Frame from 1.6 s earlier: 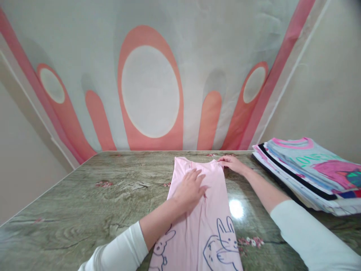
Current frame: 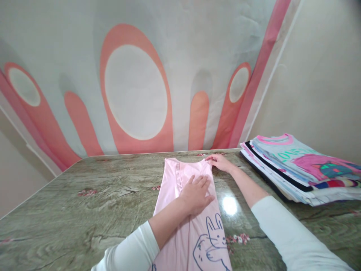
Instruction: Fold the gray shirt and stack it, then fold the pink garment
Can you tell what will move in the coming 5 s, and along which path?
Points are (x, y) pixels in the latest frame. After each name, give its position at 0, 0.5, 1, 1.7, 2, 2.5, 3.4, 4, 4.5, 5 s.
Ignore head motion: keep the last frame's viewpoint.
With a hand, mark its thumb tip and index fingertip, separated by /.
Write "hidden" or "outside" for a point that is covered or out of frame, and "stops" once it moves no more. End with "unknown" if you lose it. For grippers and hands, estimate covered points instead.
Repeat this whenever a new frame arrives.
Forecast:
pink bunny-print shirt: (188, 214) (189, 214) (189, 213) (191, 217) (192, 216) (200, 214) stops
left hand: (215, 196)/(213, 182) (217, 200)/(216, 183) (217, 200)/(214, 182) (191, 178)/(195, 174) (184, 175)/(188, 168) (168, 168)/(170, 162) (171, 163)/(175, 163) (184, 176)/(183, 166) (189, 179)/(188, 176) (200, 190)/(199, 186)
right hand: (209, 162)/(205, 161) (209, 161)/(208, 158) (211, 168)/(214, 165) (211, 167)/(210, 161) (201, 178)/(200, 167) (204, 176)/(200, 164) (172, 235)/(161, 211) (188, 171)/(189, 169) (204, 164)/(204, 165) (215, 159)/(208, 159)

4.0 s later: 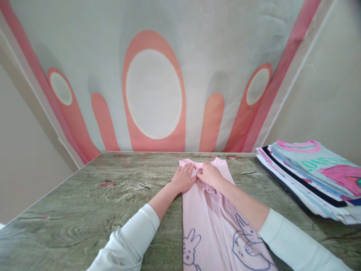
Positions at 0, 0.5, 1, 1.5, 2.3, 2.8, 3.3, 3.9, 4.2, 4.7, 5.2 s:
pink bunny-print shirt: (213, 217) (211, 215) (212, 214) (213, 214) (213, 215) (211, 213) (210, 211) (209, 211) (210, 213) (211, 209) (212, 210)
left hand: (197, 176)/(195, 166) (202, 179)/(200, 176) (213, 191)/(212, 187) (208, 181)/(211, 184) (203, 179)/(207, 179) (204, 175)/(204, 166) (200, 180)/(206, 167) (200, 180)/(204, 167) (200, 174)/(200, 165) (214, 190)/(218, 183) (208, 190)/(207, 183)
right hand: (200, 172)/(202, 169) (217, 166)/(217, 166) (229, 161)/(222, 161) (228, 163)/(219, 160) (211, 169)/(207, 165) (226, 161)/(223, 158) (221, 161)/(220, 162) (217, 159)/(220, 161) (221, 157)/(222, 157) (221, 168)/(219, 164) (219, 176)/(217, 175)

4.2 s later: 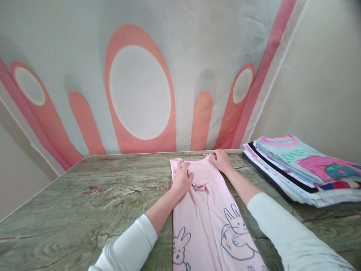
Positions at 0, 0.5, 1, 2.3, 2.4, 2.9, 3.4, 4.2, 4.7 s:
left hand: (191, 173)/(191, 164) (204, 188)/(209, 181) (199, 189)/(198, 181) (198, 183)/(202, 179) (197, 182)/(201, 181) (192, 183)/(197, 185) (191, 177)/(195, 176) (194, 167)/(197, 163) (206, 179)/(203, 168)
right hand: (211, 154)/(212, 155) (212, 166)/(209, 162) (209, 174)/(208, 173) (207, 176)/(203, 175) (209, 179)/(205, 177) (209, 185)/(201, 186) (208, 184)/(199, 185) (208, 177)/(202, 176) (213, 158)/(211, 157)

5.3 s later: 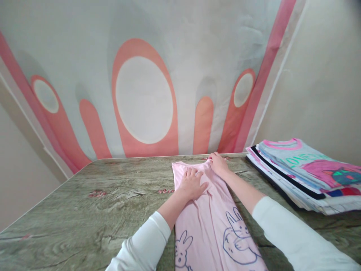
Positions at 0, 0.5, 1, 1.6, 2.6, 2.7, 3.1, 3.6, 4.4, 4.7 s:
pink bunny-print shirt: (205, 214) (205, 213) (206, 213) (207, 214) (208, 214) (209, 214) (205, 211) (204, 209) (203, 206) (203, 206)
left hand: (208, 184)/(203, 173) (205, 182)/(200, 175) (194, 176)/(191, 170) (194, 176)/(194, 169) (195, 177)/(193, 168) (196, 177)/(192, 169) (193, 174)/(191, 169) (192, 173)/(190, 168) (192, 174)/(192, 169) (191, 180)/(195, 180)
right hand: (211, 161)/(208, 160) (201, 167)/(201, 165) (198, 167)/(198, 167) (199, 165)/(199, 166) (197, 166)/(198, 167) (197, 166)/(198, 166) (200, 169)/(198, 168) (203, 176)/(198, 175) (206, 190)/(206, 187) (207, 193)/(204, 187)

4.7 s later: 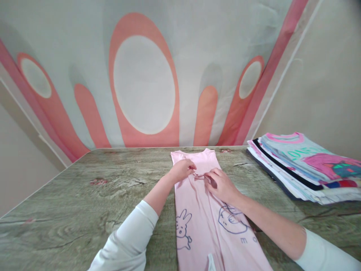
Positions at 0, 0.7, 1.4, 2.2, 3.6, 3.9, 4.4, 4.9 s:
left hand: (192, 170)/(195, 170) (188, 164)/(190, 166) (190, 159)/(190, 156) (189, 158)/(190, 158) (201, 178)/(202, 177) (200, 177)/(202, 175) (205, 180)/(206, 178) (203, 178)/(206, 177)
right hand: (208, 183)/(204, 177) (207, 178)/(205, 177) (207, 178)/(205, 177) (208, 178)/(206, 177) (211, 177)/(207, 176) (212, 182)/(212, 183) (211, 188)/(212, 189) (212, 189)/(212, 192)

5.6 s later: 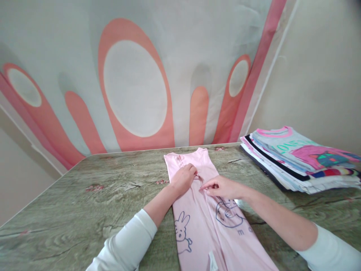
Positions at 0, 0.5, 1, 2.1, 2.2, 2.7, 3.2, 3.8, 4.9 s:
pink bunny-print shirt: (201, 196) (200, 195) (200, 195) (200, 203) (200, 203) (199, 201) (198, 202) (199, 205) (197, 206)
left hand: (195, 174)/(197, 174) (199, 177)/(204, 172) (195, 180)/(199, 171) (197, 241)/(198, 208) (191, 231)/(193, 202) (210, 220)/(213, 209) (212, 229)/(205, 224) (204, 244)/(205, 246) outside/(219, 235)
right hand: (209, 192)/(201, 190) (213, 174)/(208, 172) (211, 180)/(207, 168) (213, 204)/(205, 187) (215, 209)/(206, 192) (207, 174)/(201, 167) (204, 170)/(200, 163) (207, 184)/(204, 182) (206, 183)/(206, 170)

